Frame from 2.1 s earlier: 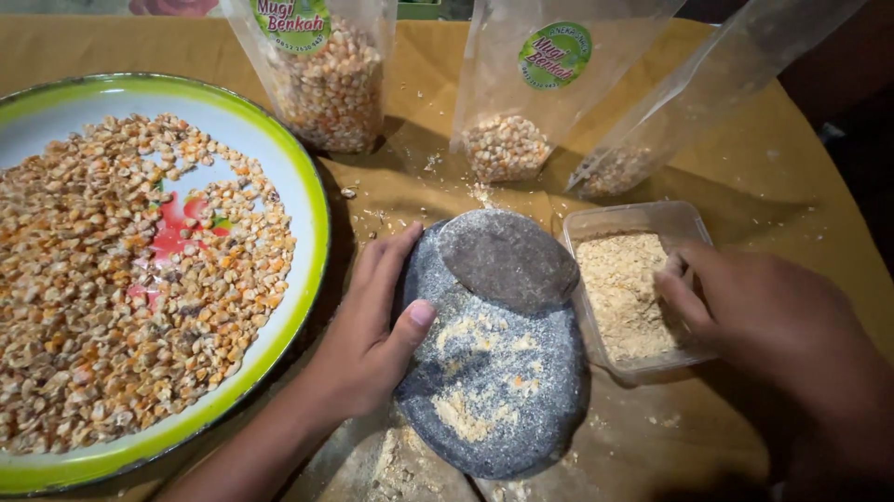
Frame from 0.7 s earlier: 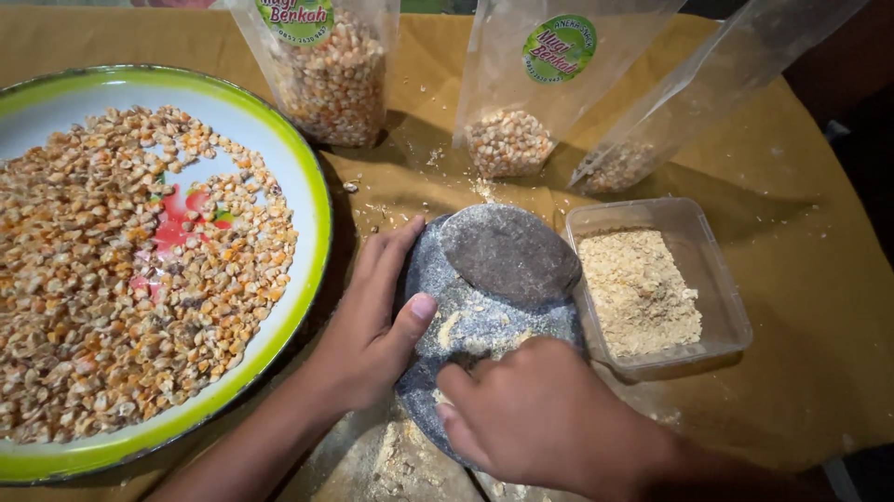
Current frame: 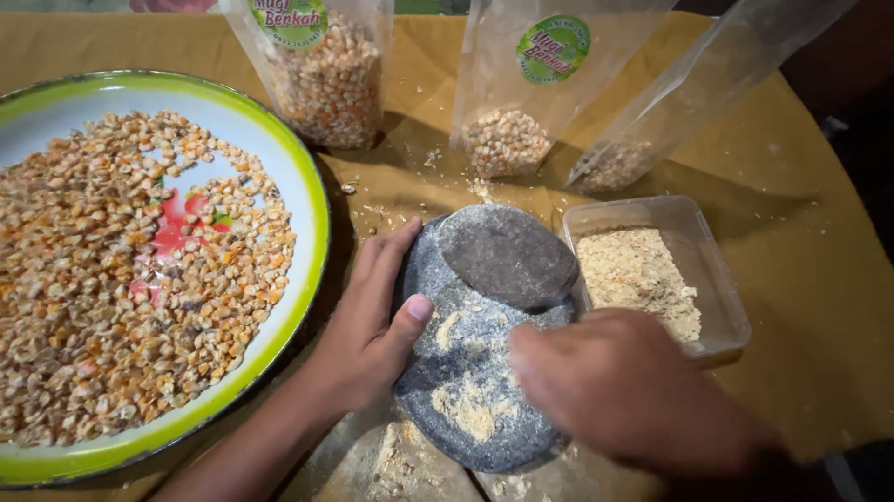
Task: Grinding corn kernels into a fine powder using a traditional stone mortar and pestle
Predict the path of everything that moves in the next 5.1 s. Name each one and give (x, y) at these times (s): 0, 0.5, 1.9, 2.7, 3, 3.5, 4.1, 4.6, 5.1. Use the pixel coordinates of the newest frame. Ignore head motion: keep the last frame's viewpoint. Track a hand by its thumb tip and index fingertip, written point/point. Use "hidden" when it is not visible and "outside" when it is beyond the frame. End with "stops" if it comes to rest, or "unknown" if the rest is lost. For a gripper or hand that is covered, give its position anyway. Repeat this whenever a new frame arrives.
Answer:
dark oval stone pestle: (507, 257) (507, 257) (507, 257) (507, 257) (507, 257) (507, 257) (474, 286) (473, 280) (481, 311)
right hand: (528, 361)/(554, 383) (665, 278)/(686, 308) (430, 377)/(476, 377) (626, 305)/(643, 329) (665, 284)/(685, 290) (517, 277)/(546, 218) (443, 316)/(444, 266) (450, 302)/(454, 252) (461, 345)/(456, 292)

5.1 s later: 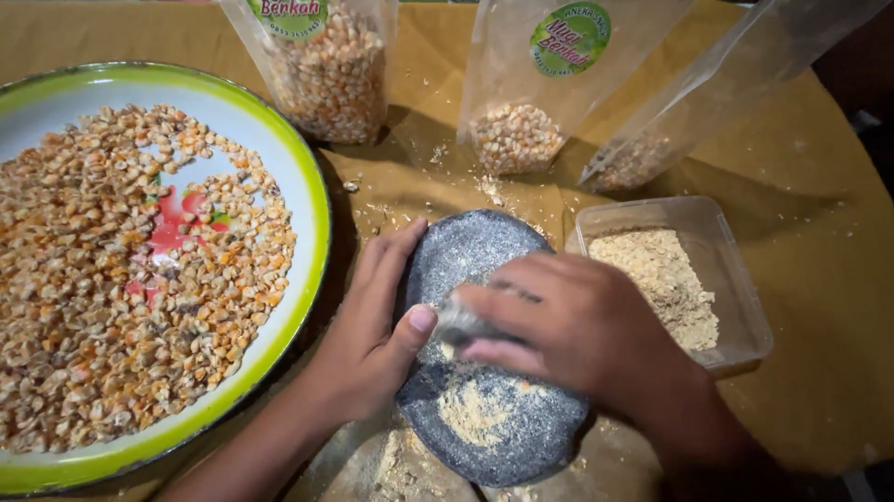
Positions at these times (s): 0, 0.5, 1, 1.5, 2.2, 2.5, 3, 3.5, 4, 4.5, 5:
dark oval stone pestle: (489, 321) (479, 335) (489, 289) (478, 350) (482, 348) (490, 327) (486, 329) (488, 299) (498, 306) (499, 298) (517, 300)
right hand: (467, 354)/(462, 299) (444, 371)/(446, 328) (452, 311)/(457, 264) (438, 391)/(438, 338) (425, 381)/(446, 329) (444, 353)/(460, 296) (446, 355)/(459, 298) (444, 320)/(465, 267) (463, 333)/(478, 274) (451, 319)/(471, 267) outside/(468, 488)

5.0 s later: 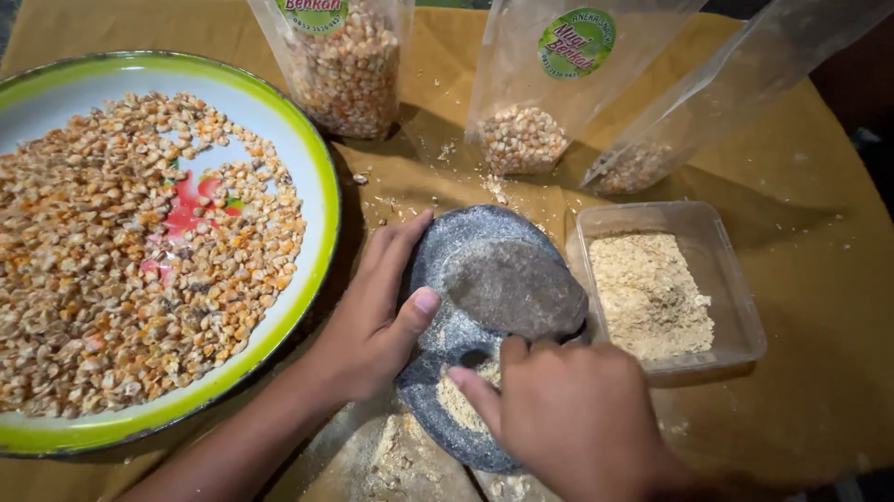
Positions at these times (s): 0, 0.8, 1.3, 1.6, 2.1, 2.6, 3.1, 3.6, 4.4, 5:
right hand: (432, 495)/(462, 477) (439, 396)/(469, 405) (643, 297)/(676, 324) (639, 303)/(665, 306) (451, 412)/(519, 410) (441, 400)/(467, 411) (423, 376)/(463, 386) (480, 360)/(510, 372) (581, 343)/(621, 376) (531, 346)/(558, 363)

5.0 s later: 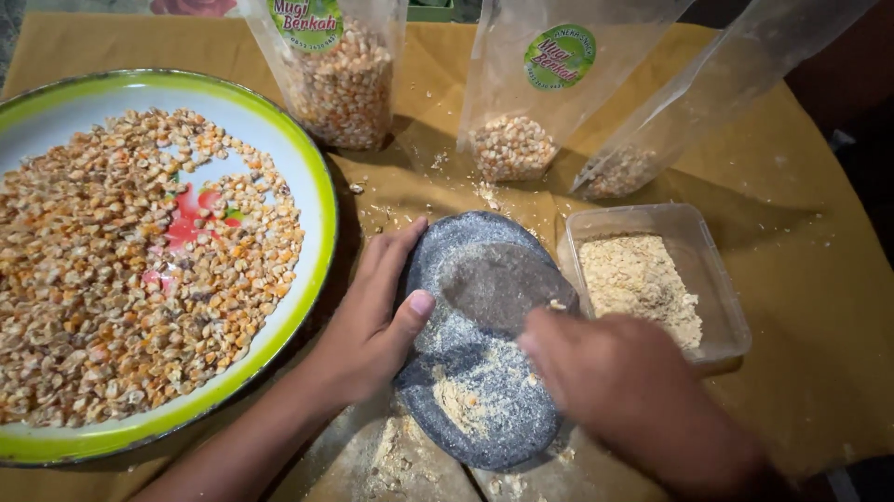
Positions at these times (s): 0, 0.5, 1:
right hand: (525, 343)/(551, 359) (430, 410)/(460, 406) (438, 409)/(471, 414)

